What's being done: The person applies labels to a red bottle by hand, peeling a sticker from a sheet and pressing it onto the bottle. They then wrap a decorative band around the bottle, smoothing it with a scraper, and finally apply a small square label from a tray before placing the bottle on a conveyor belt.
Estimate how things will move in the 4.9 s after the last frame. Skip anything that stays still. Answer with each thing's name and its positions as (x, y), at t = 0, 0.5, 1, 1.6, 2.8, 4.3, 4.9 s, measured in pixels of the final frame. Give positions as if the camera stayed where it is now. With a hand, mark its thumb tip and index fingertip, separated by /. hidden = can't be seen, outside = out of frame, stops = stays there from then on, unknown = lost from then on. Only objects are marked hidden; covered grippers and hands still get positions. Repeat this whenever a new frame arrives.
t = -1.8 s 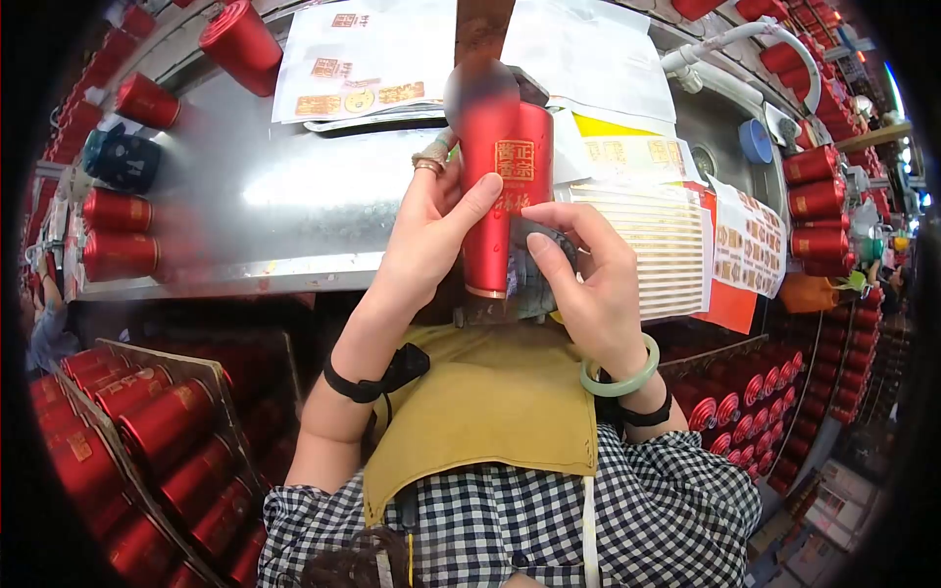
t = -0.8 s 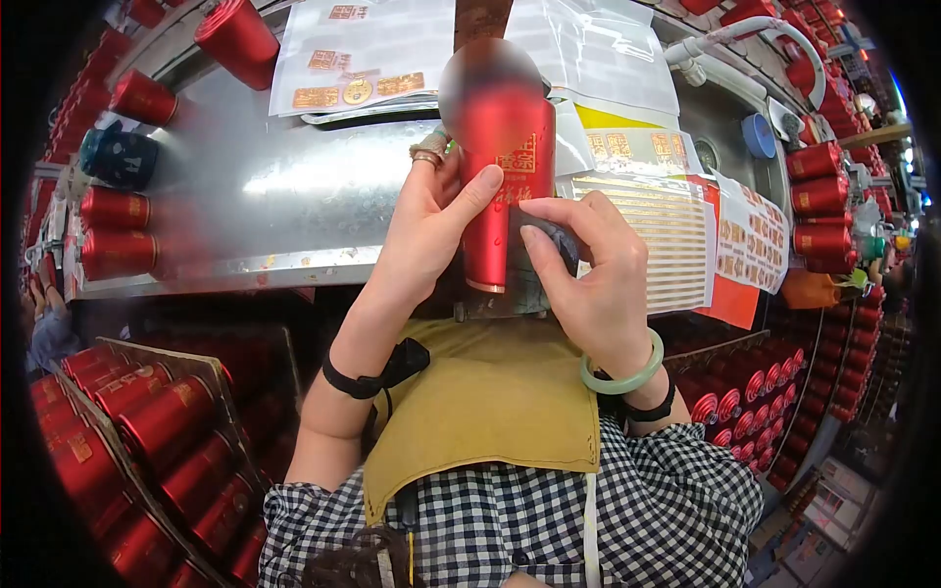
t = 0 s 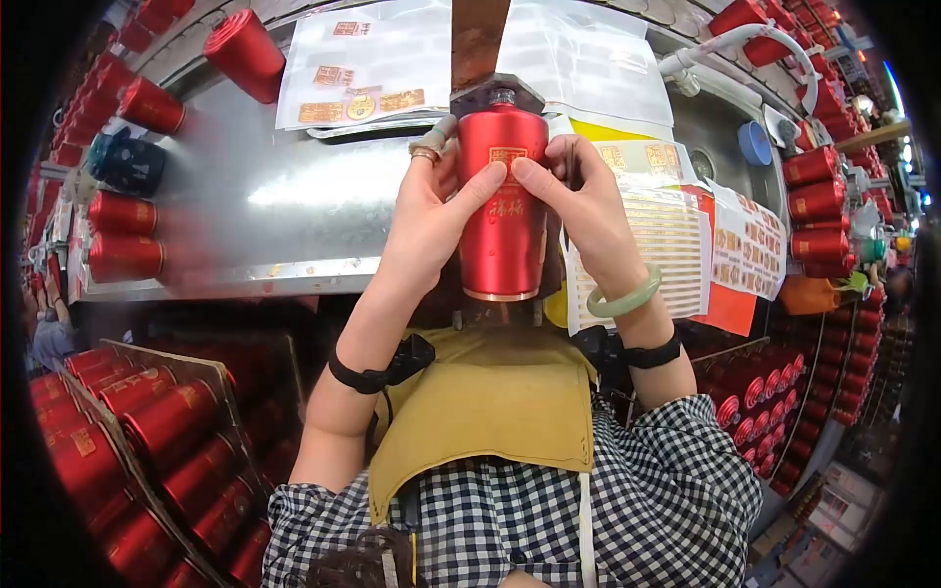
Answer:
dark flat scraper: (572, 171) (575, 172) (525, 265) (525, 266) (570, 191) (522, 208) (480, 201)
left hand: (500, 168)/(457, 122) (481, 165)/(456, 129) (496, 197)/(462, 138) (496, 196)/(463, 138) (495, 178)/(463, 128) (330, 157)/(366, 143) (318, 174)/(357, 153)
right hand: (518, 166)/(536, 161) (538, 163)/(542, 157) (528, 241)/(527, 219) (526, 244)/(529, 221) (519, 198)/(541, 188) (533, 250)/(518, 250) (504, 241)/(467, 229)

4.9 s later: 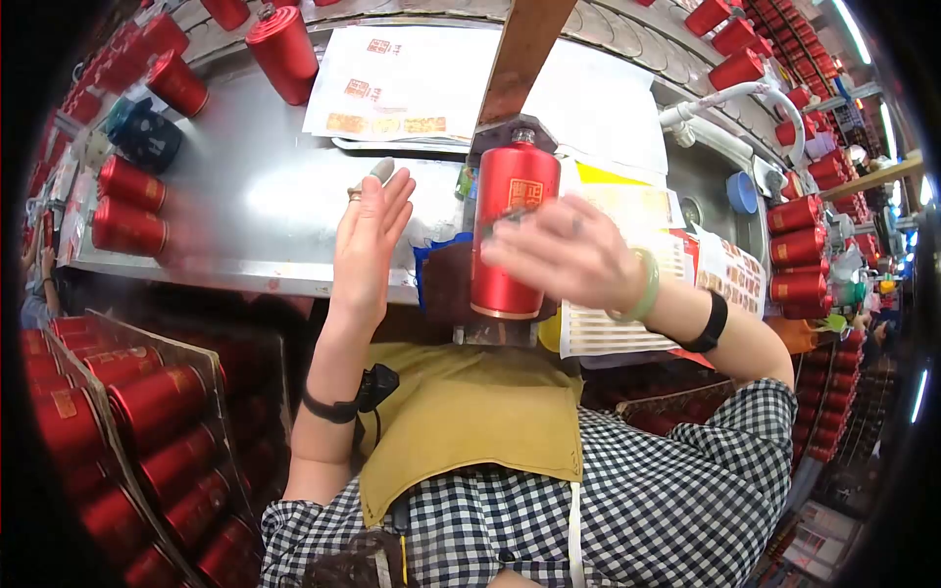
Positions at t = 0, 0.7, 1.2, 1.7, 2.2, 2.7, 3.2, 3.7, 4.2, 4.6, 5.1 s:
red bottle with square gold label: (515, 225) (515, 225) (507, 242) (190, 109) (194, 88) stops
red bottle: (284, 54) (284, 54) (284, 54) (284, 54) (284, 54) (286, 62) (421, 200) (516, 233) (509, 237) stops
dark flat scraper: (507, 223) (483, 241) (484, 160) (681, 210) (642, 241) (588, 271) (534, 326) (563, 299) (624, 173) hidden hidden
gold band label with round medallion: (385, 126) (385, 126) (385, 126) (385, 126) (385, 126) (385, 126) (385, 126) (385, 126) (385, 126) (420, 103) (436, 121)
left hand: (361, 177)/(391, 165) (402, 181)/(432, 175) (541, 207)/(522, 186) (209, 82)/(168, 100) (211, 65)/(169, 96) (306, 51)/(266, 45) (405, 177)/(430, 150) (533, 196)/(519, 193) (412, 165)/(378, 138) (431, 148)/(416, 130) (408, 133)/(395, 118)
right hand: (522, 261)/(495, 245) (504, 248)/(486, 223) (525, 170)/(509, 123) (670, 201)/(671, 174) (650, 240)/(650, 217) (607, 267)/(600, 245) (475, 362)/(514, 242) (505, 323)/(562, 225) (605, 166)/(600, 154) (507, 97)/(501, 94) (467, 123)/(474, 104)

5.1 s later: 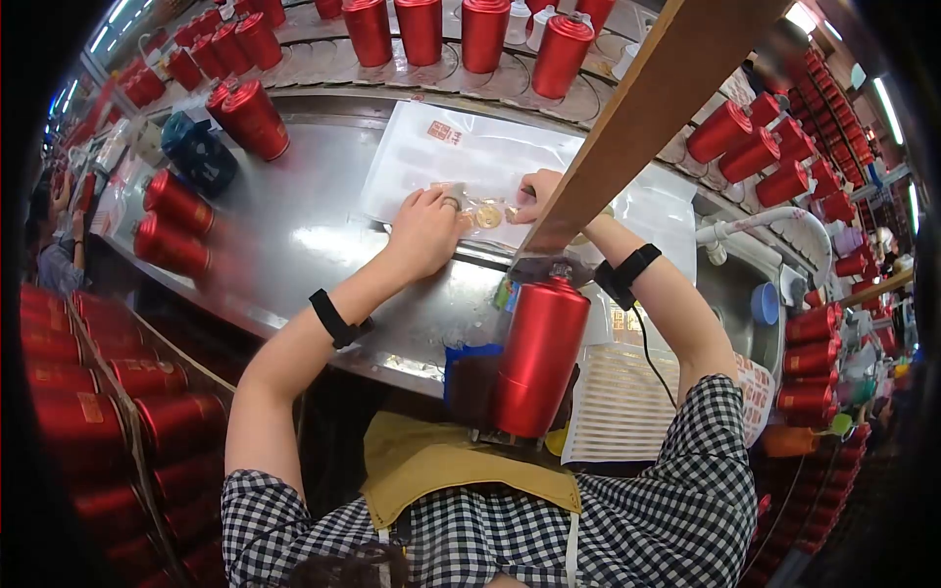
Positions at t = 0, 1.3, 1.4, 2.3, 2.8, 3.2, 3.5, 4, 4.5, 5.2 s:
red bottle: (540, 354) (542, 358) (543, 356) (567, 397) (568, 407) (568, 407) (568, 407) (553, 377) (549, 370) (547, 350)
dark flat scraper: hidden (597, 197) (614, 200) (674, 385) (627, 388) (629, 418) (602, 407) (597, 398) (600, 395) (603, 391)
gold band label with round medallion: (488, 216) (559, 230) (580, 232) (646, 468) (598, 419) (581, 453) (561, 431) (553, 419) (546, 418) (546, 412)
left hand: (460, 226)/(449, 206) (520, 432)/(524, 319) (526, 427)/(526, 326) (571, 430)/(582, 346) (571, 381)/(569, 336) (536, 424)/(537, 372) (514, 410)/(513, 372) (516, 422)/(516, 351) (511, 417)/(508, 349) (506, 374)/(506, 346)
right hand: (516, 221)/(526, 200) (582, 210)/(581, 202) (594, 214)/(592, 205) (642, 391)/(626, 375) (589, 409)/(591, 393) (592, 428)/(591, 422) (573, 413)/(572, 406) (565, 405)/(567, 396) (567, 399)/(569, 391) (571, 392)/(573, 385)

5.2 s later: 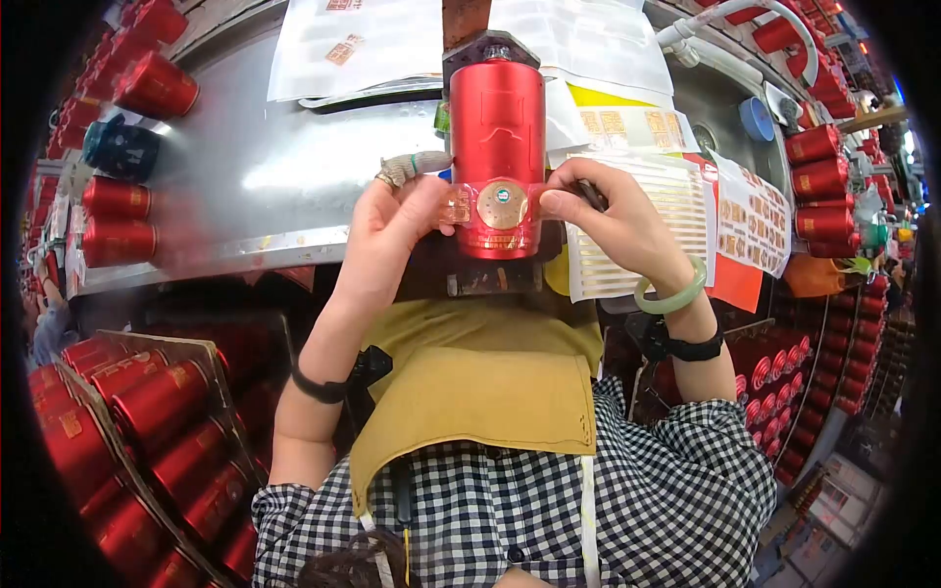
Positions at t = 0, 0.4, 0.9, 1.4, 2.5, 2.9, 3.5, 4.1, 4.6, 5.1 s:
dark flat scraper: (591, 194) (587, 194) (583, 192) (581, 191) (531, 230) (553, 219) (570, 194) (560, 189) stops
left hand: (443, 188)/(440, 162) (448, 193)/(443, 165) (449, 193)/(441, 158) (448, 191)/(438, 154) (431, 190)/(422, 155) (434, 196)/(426, 150) (440, 189)/(427, 171) (437, 188)/(427, 170) (439, 189)/(429, 172) (438, 187)/(428, 165)
right hand: (547, 203)/(549, 200) (545, 202)/(548, 200) (542, 199)/(546, 199) (538, 200)/(542, 197) (492, 252)/(527, 133) (497, 252)/(527, 132) (511, 195)/(540, 139) (499, 199)/(533, 133) (497, 193)/(523, 123) (490, 194)/(524, 126)

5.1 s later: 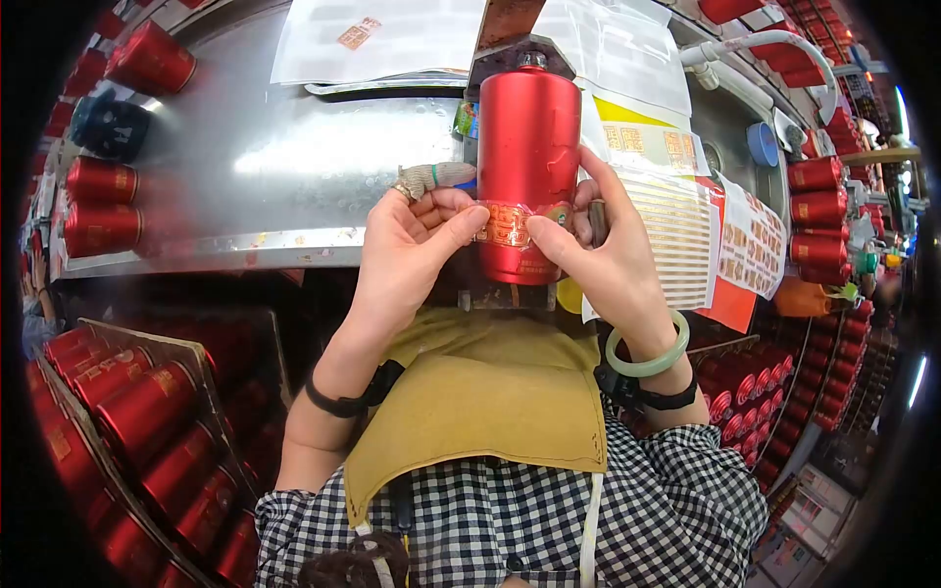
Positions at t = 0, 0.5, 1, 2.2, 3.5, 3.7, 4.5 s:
dark flat scraper: (598, 222) (598, 223) (599, 222) (613, 243) (621, 239) (629, 235) (645, 239)
left hand: (476, 211)/(464, 182) (476, 211)/(464, 190) (522, 294)/(484, 195) (495, 219)/(483, 155) (547, 278)/(495, 163) (533, 258)/(508, 164) (531, 208)/(495, 126)
right hand: (534, 228)/(568, 152) (533, 228)/(571, 153) (533, 228)/(568, 153) (556, 261)/(579, 176) (578, 235)/(586, 175) (583, 231)/(587, 183) (602, 225)/(598, 210)

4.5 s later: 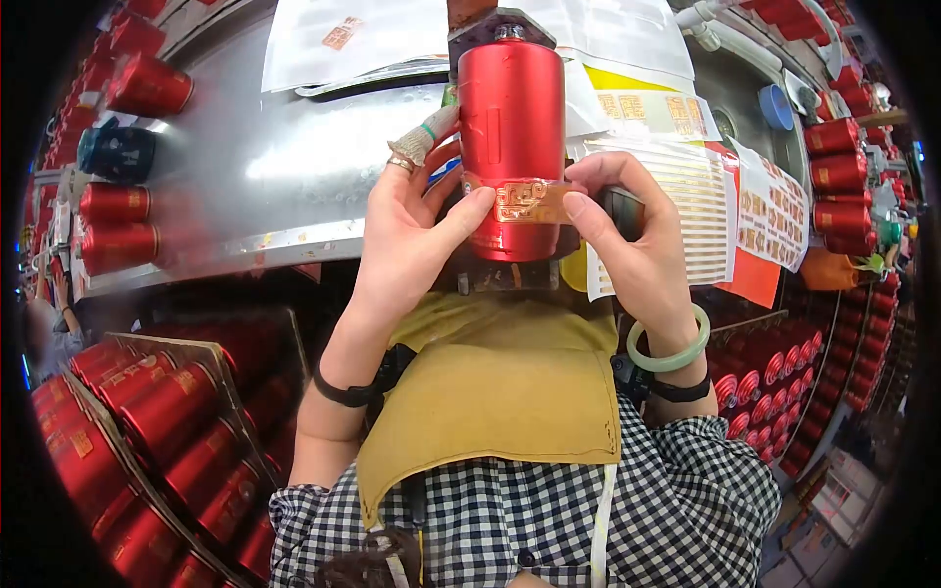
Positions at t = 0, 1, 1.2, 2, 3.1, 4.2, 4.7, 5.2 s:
dark flat scraper: (623, 213) (598, 218) (605, 214) (621, 203) (615, 201) (598, 213) (612, 191) (606, 207)
gold band label with round medallion: (515, 201) (507, 202) (510, 200) (520, 197) (526, 198) (536, 198) (534, 199) (511, 202)
left hand: (495, 191)/(456, 110) (495, 194)/(456, 108) (495, 194)/(456, 108) (504, 176)/(462, 109) (527, 193)/(469, 105) (533, 174)/(476, 94) (527, 163)/(470, 90) (469, 173)/(460, 109)
right hand: (574, 202)/(570, 186) (532, 215)/(525, 183) (545, 214)/(538, 178) (570, 194)/(561, 166) (565, 194)/(568, 158) (611, 185)/(609, 161) (618, 172)/(613, 154) (557, 206)/(567, 156)

